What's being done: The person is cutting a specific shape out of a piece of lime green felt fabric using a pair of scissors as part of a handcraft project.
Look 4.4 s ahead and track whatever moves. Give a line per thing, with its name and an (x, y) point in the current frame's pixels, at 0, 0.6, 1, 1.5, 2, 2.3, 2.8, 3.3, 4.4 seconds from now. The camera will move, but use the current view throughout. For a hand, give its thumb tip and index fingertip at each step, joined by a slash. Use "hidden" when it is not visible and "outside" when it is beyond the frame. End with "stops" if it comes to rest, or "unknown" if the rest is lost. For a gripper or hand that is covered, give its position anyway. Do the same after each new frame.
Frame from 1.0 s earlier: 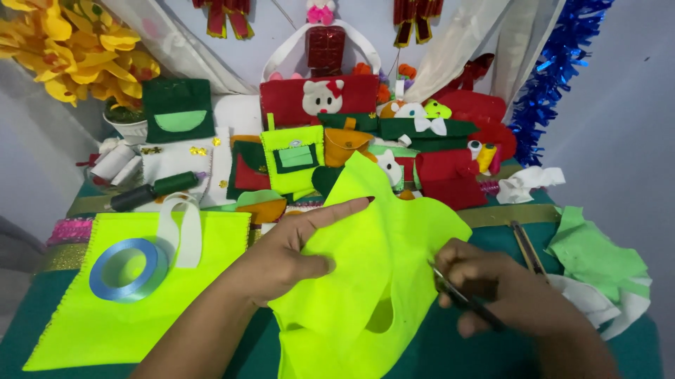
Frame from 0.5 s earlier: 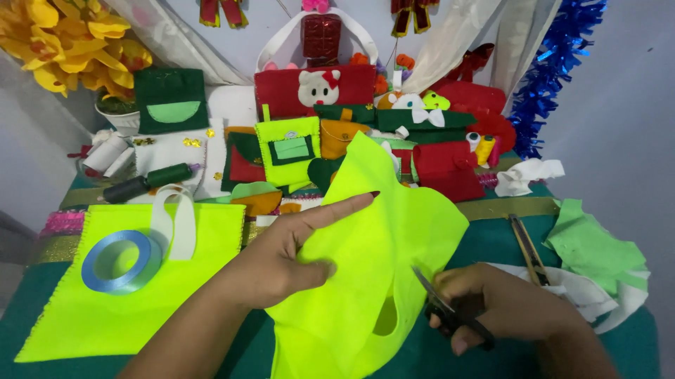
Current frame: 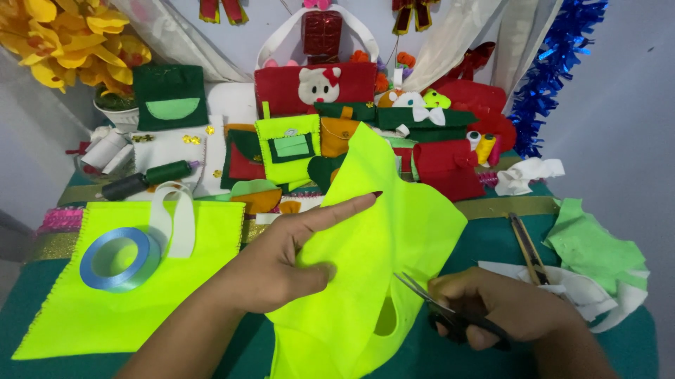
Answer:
black-handled scissors: (445, 312) (447, 303) (446, 299) (436, 297) stops
left hand: (333, 270)/(374, 198) (356, 290)/(381, 207) (351, 301)/(379, 204) (346, 302)/(376, 204) (345, 302)/(374, 204) (346, 304)/(375, 204) (346, 306)/(375, 204) (348, 308)/(375, 200) (343, 308)/(369, 195)
right hand: (464, 328)/(436, 331) (466, 323)/(433, 321) (466, 320)/(437, 311) (446, 319)/(430, 307) (450, 319)/(437, 306) (445, 321)/(438, 304) (442, 323)/(438, 307) (448, 315)/(425, 310) (452, 318)/(434, 303)

